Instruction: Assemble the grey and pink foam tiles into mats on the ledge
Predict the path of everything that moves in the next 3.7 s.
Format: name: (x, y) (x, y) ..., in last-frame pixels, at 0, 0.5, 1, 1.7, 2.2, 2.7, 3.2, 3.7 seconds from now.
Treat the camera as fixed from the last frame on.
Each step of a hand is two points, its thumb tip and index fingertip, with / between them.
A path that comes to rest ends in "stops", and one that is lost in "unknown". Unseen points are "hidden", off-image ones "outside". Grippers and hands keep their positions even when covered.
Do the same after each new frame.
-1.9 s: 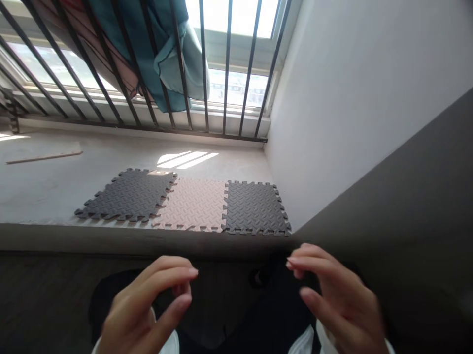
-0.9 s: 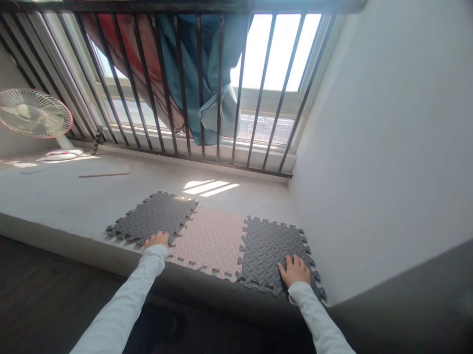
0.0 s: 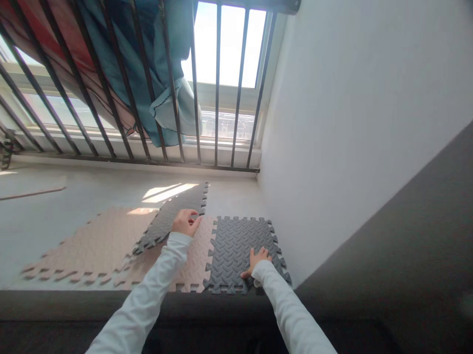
grey interlocking foam tile: (170, 216) (223, 231) (239, 212) (239, 203) (243, 201) stops
left hand: (199, 217)/(199, 215) (192, 263)/(190, 243) (218, 232)/(217, 223) (218, 221)/(217, 215) (225, 219)/(223, 214) (226, 223)/(226, 215) (233, 228)/(231, 219) (235, 227)/(236, 219)

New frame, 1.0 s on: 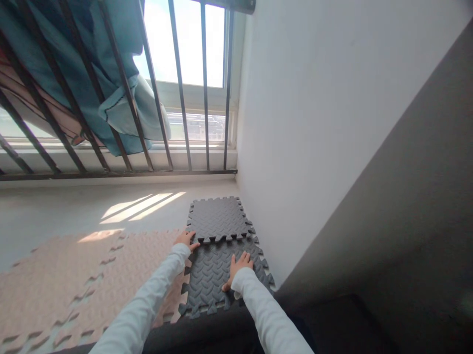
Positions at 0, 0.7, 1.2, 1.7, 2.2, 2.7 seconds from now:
grey interlocking foam tile: (217, 218) (217, 208) (221, 206) stops
left hand: (197, 243)/(195, 233) (196, 231)/(195, 225) (204, 227)/(201, 222) (206, 231)/(206, 223) (213, 236)/(210, 226) (215, 234)/(215, 225)

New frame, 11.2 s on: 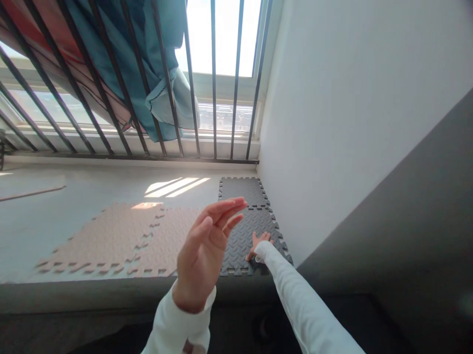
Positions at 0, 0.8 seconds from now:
left hand: (208, 221)/(229, 207) (209, 246)/(203, 235)

